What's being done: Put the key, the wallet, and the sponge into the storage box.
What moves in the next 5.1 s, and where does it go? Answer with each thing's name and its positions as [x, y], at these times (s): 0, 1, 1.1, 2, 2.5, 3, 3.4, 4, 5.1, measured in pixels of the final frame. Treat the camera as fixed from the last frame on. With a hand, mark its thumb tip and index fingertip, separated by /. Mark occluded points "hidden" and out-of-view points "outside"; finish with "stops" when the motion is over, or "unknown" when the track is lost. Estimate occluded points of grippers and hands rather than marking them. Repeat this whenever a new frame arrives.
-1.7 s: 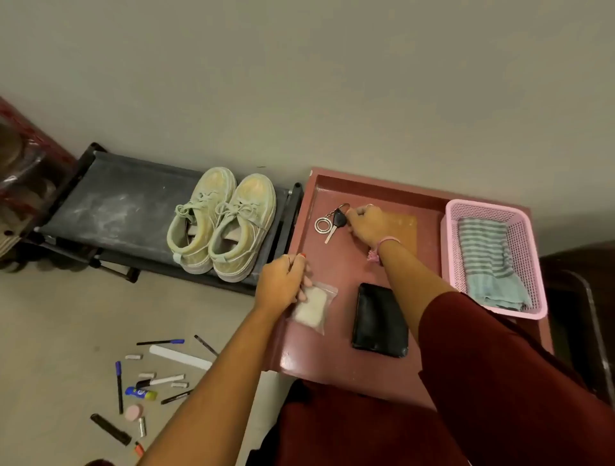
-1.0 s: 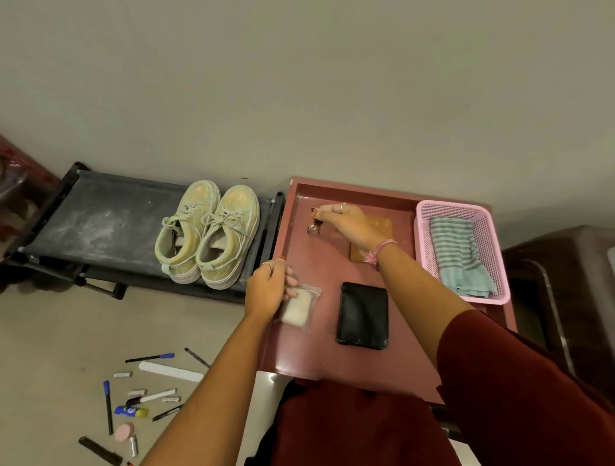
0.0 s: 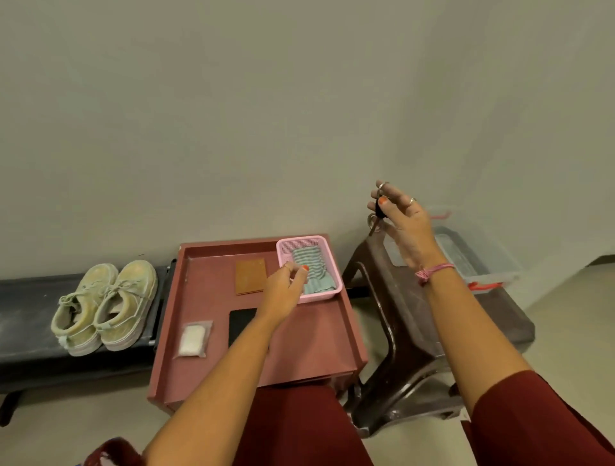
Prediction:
black-headed key with metal rings: [379, 210] [425, 228] [422, 233] [405, 249] stops
tan brown wallet: [251, 276] [251, 276] [251, 276] [251, 276] [251, 276] [251, 276] [251, 276] [245, 270] [401, 236]
black leather wallet: [242, 325] [242, 325] [242, 325] [242, 325] [242, 325] [242, 325] [242, 325] [247, 330] [336, 263]
left hand: [307, 268]/[310, 273] [403, 256]/[399, 244] [402, 256]/[397, 248] [409, 258]/[401, 246] [314, 272]/[313, 268] [229, 315]/[226, 312] [242, 329]/[223, 339] [257, 333]/[229, 345] [333, 264]/[333, 262]
right hand: [385, 201]/[381, 186] [424, 221]/[424, 213] [422, 226]/[420, 217] [419, 231]/[411, 228] [371, 244]/[366, 240] [270, 280]/[272, 280] [258, 282]/[272, 277] [253, 285]/[252, 283] [417, 261]/[413, 255]

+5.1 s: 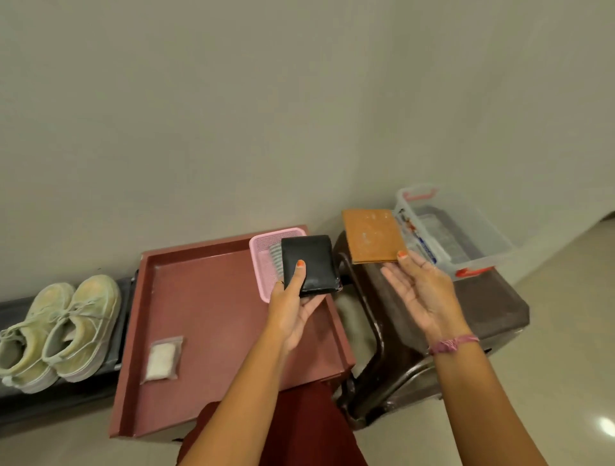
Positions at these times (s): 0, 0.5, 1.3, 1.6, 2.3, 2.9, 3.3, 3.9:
tan brown wallet: [374, 235] [480, 209] [465, 211] [465, 211] [465, 211] hidden hidden hidden
black leather wallet: [309, 264] [396, 258] [395, 258] [410, 243] [467, 208] hidden hidden [432, 222]
left hand: [305, 266]/[306, 263] [392, 260]/[392, 258] [393, 260]/[389, 258] [410, 248]/[405, 244] [457, 240]/[448, 231] [445, 269]/[443, 250] [443, 268]/[444, 250] [382, 269]/[384, 261]
right hand: [399, 256]/[395, 248] [483, 235]/[480, 227] [460, 222]/[458, 216] [455, 251]/[450, 249] [490, 221]/[493, 220] unknown

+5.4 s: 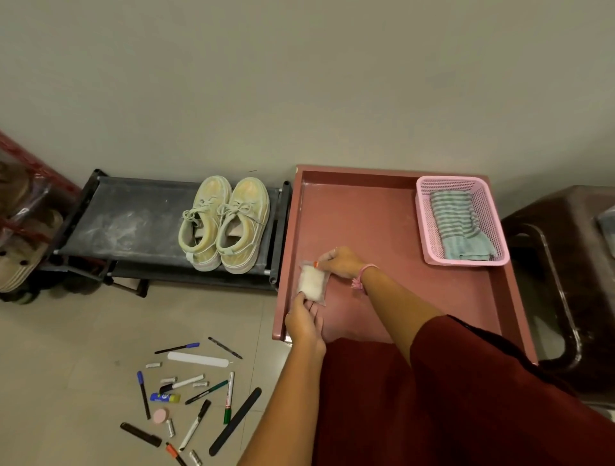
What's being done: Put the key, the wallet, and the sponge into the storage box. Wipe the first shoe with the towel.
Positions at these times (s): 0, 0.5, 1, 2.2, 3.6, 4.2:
white sponge in plastic wrap: [312, 282] [337, 267] [473, 262] outside hidden outside
left hand: [306, 294]/[311, 293] [336, 272]/[338, 268] [468, 263]/[458, 257] outside outside [416, 250]/[422, 239]
right hand: [316, 266]/[319, 267] [354, 250]/[351, 252] [507, 245]/[496, 249] outside outside [455, 232]/[460, 228]

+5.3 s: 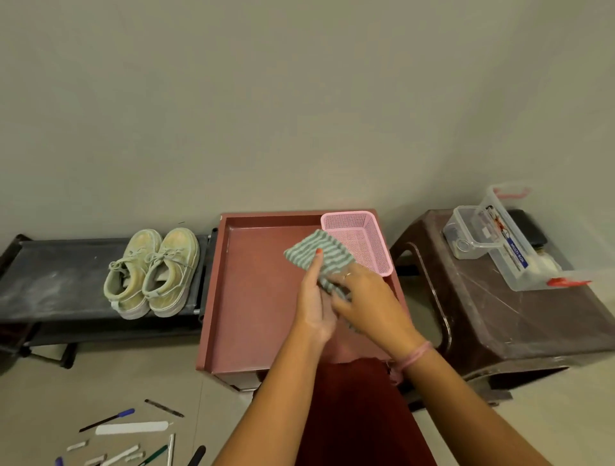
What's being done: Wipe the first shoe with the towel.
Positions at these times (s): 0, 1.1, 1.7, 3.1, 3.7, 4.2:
green striped towel: [322, 259] [285, 306] [298, 307] [272, 290] [269, 281] [263, 292]
pale green sneaker: [171, 271] [171, 271] [178, 272] [265, 311] [266, 305] hidden
left hand: [325, 259]/[340, 259] [141, 306]/[150, 285] [159, 271]/[159, 274] [271, 262]/[272, 278] [260, 264]/[268, 279] [256, 264]/[268, 269]
right hand: [333, 291]/[322, 277] [290, 292]/[277, 283] [304, 295]/[294, 284] [294, 316]/[271, 276] [279, 309]/[269, 269] [284, 319]/[260, 288]

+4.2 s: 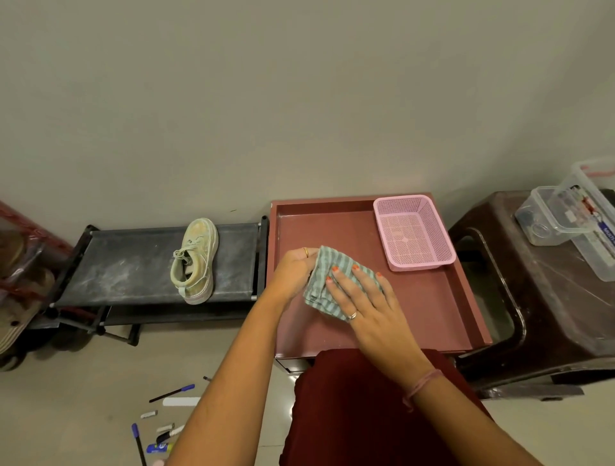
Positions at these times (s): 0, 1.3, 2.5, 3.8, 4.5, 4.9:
green striped towel: [334, 282] [325, 268] [328, 283] [313, 286] [300, 285] [286, 296]
pale green sneaker: hidden [325, 296] [315, 301] [318, 314] [286, 301] [281, 315]
left hand: [324, 253]/[335, 258] [313, 263]/[323, 268] [301, 266]/[313, 267] [299, 264]/[311, 263] [308, 332]/[287, 273] [288, 344]/[275, 285]
right hand: [357, 309]/[332, 277] [346, 293]/[323, 258] [363, 311]/[329, 269] [339, 306]/[315, 276] [325, 309]/[300, 270] [318, 324]/[290, 281]

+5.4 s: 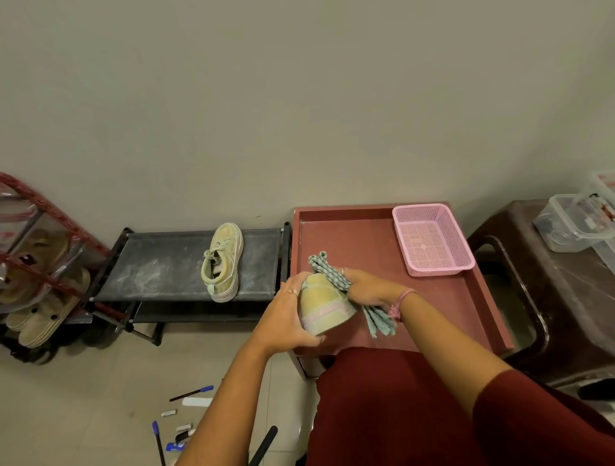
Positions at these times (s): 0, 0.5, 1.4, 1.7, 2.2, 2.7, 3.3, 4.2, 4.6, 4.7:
green striped towel: [335, 276] [332, 283] [337, 281] [301, 306] [333, 276] [320, 308] [326, 296] [333, 276] [328, 278] [342, 278]
pale green sneaker: [324, 304] [311, 299] [311, 298] [329, 284] [324, 305] [336, 284] [331, 288] [344, 291] [354, 282] [327, 287]
left hand: [328, 338]/[317, 275] [319, 336]/[298, 281] [322, 332]/[302, 280] [324, 312]/[312, 283] [331, 344]/[311, 282] [329, 304]/[323, 276] [339, 331]/[318, 276] [349, 318]/[340, 263] [345, 315]/[332, 258] [347, 316]/[332, 258]
right hand: [344, 296]/[320, 274] [358, 301]/[336, 268] [355, 307]/[339, 268] [329, 327]/[295, 289] [355, 293]/[346, 293] [343, 323]/[319, 301] [349, 316]/[332, 281] [363, 307]/[337, 261] [360, 313]/[331, 267] [368, 310]/[345, 266]

